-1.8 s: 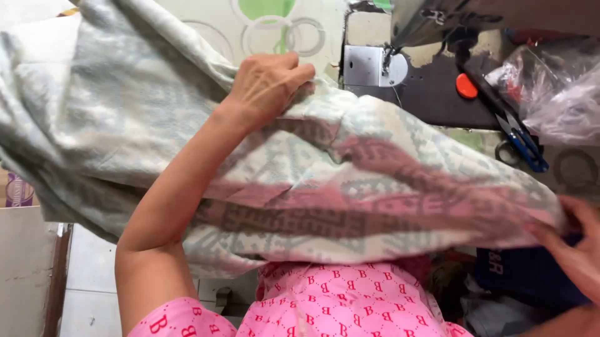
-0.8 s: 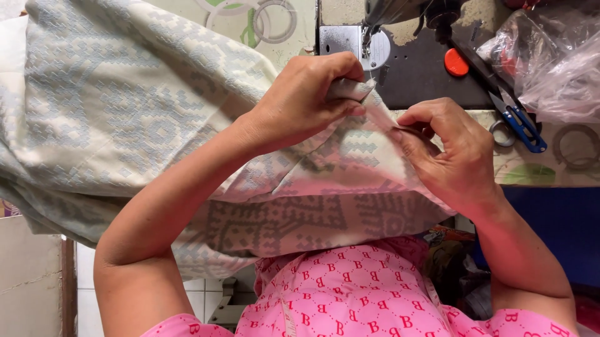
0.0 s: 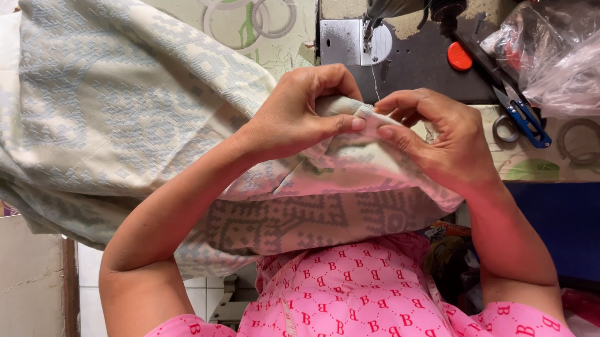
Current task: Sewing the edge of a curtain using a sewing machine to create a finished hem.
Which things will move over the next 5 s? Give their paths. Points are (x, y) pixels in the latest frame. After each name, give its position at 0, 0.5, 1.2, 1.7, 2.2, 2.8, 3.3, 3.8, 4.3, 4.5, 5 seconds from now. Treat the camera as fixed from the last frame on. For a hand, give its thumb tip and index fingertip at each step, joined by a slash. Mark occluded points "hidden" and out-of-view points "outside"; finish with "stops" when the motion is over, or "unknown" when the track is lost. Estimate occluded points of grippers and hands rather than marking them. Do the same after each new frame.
cream curtain with pale blue pattern: (187, 126) (185, 129) (185, 130) (197, 126) (215, 125) (235, 104) (231, 107) (235, 111) stops
left hand: (366, 126)/(355, 112) (367, 140)/(354, 120) (368, 131)/(362, 115) (368, 108)/(365, 105) (372, 79)/(371, 68) (366, 64)/(366, 44) (363, 76)/(368, 70) (366, 83)/(369, 68) (368, 69)/(369, 48) (355, 67)/(368, 48) (347, 68)/(369, 48)
right hand: (379, 127)/(381, 112) (370, 124)/(368, 120) (367, 119)/(369, 122) (459, 147)/(458, 133) (442, 74)/(443, 54) (381, 94)/(374, 68) (393, 89)/(385, 71) (412, 75)/(406, 59) (411, 62)/(383, 49) (406, 65)/(383, 49) (408, 62)/(384, 41)

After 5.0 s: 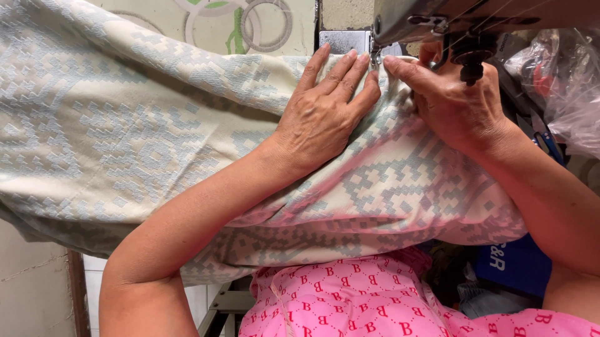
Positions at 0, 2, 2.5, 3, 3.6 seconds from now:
left hand: (348, 97)/(374, 77) (345, 91)/(367, 73) (347, 89)/(370, 73) (378, 100)/(371, 68) (376, 118)/(376, 75)

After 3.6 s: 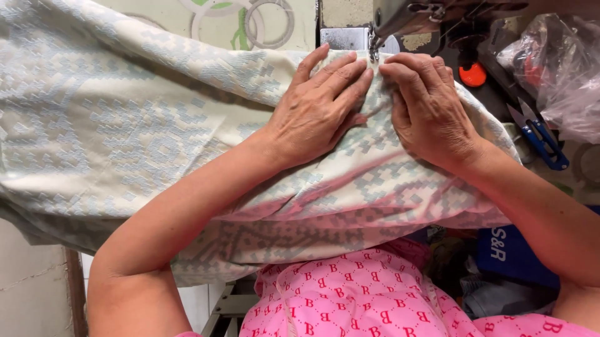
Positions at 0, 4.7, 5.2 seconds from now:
left hand: (371, 114)/(370, 72) (370, 102)/(372, 77) (370, 99)/(372, 74)

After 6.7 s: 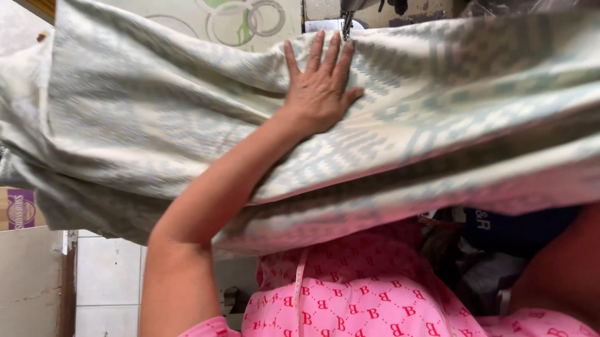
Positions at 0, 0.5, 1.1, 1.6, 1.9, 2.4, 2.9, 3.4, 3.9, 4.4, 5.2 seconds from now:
cream curtain with pale blue pattern: (244, 122) (247, 116) (257, 96) (262, 91) (264, 93) (263, 94) (260, 100) (263, 95) (261, 100) (262, 101) (259, 106)
left hand: (365, 86)/(354, 40) (365, 93)/(355, 48) (356, 92)/(350, 53) (359, 88)/(352, 54) (359, 88)/(352, 54) (352, 110)/(354, 58) (353, 117)/(344, 71) (355, 111)/(345, 70) (355, 116)/(346, 71) (357, 110)/(348, 66) (357, 106)/(352, 63)

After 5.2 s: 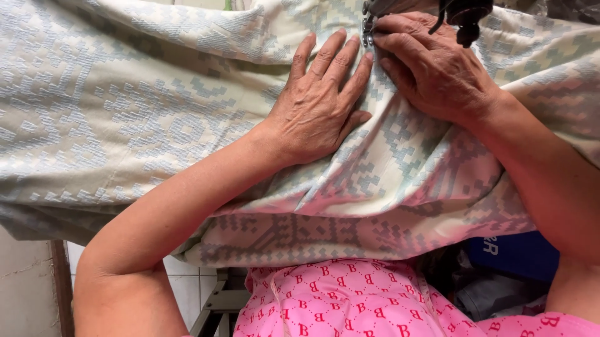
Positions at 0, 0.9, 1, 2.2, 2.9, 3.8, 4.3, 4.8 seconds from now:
cream curtain with pale blue pattern: (248, 112) (189, 153) (221, 195) (298, 171) (276, 140) (286, 119) (284, 118) (281, 116)
left hand: (372, 114)/(369, 57) (337, 120)/(345, 82) (262, 107)/(277, 72) (229, 43)/(205, 18) (391, 171)/(380, 102) (390, 176)/(374, 102) (390, 176)/(374, 102) (391, 161)/(374, 88)
right hand: (382, 54)/(376, 36) (262, 213)/(237, 211) (262, 230)/(244, 223) (427, 304)/(397, 273) (455, 122)/(441, 97) (387, 111)/(376, 85) (385, 108)/(376, 87) (386, 92)/(377, 73)

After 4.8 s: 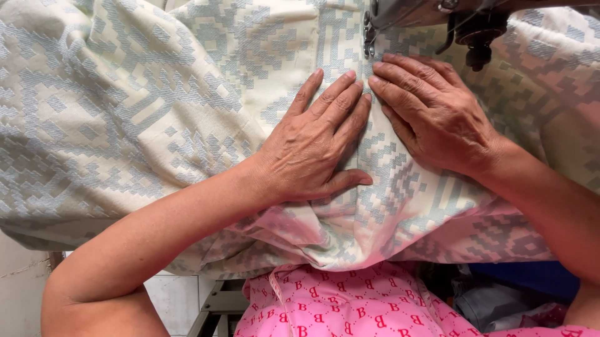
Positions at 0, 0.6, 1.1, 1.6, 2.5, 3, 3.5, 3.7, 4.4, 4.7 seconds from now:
cream curtain with pale blue pattern: (262, 122) (255, 111) (267, 125) (265, 122) (263, 106) (250, 109) (233, 109) (238, 123) (246, 131) (250, 129)
left hand: (378, 182)/(368, 97) (381, 153)/(370, 67) (390, 169)/(374, 78) (375, 163)/(374, 100) (369, 139)/(370, 83) (367, 125)/(369, 70) (363, 108)/(362, 79) (351, 119)/(366, 81) (356, 157)/(363, 112) (356, 153)/(365, 121)
right hand: (381, 103)/(372, 81) (385, 69)/(378, 47) (381, 114)/(378, 68) (392, 125)/(380, 92) (388, 99)/(373, 69) (391, 80)/(375, 54) (387, 81)/(372, 63) (375, 105)/(360, 90) (395, 124)/(370, 99) (404, 121)/(373, 98)

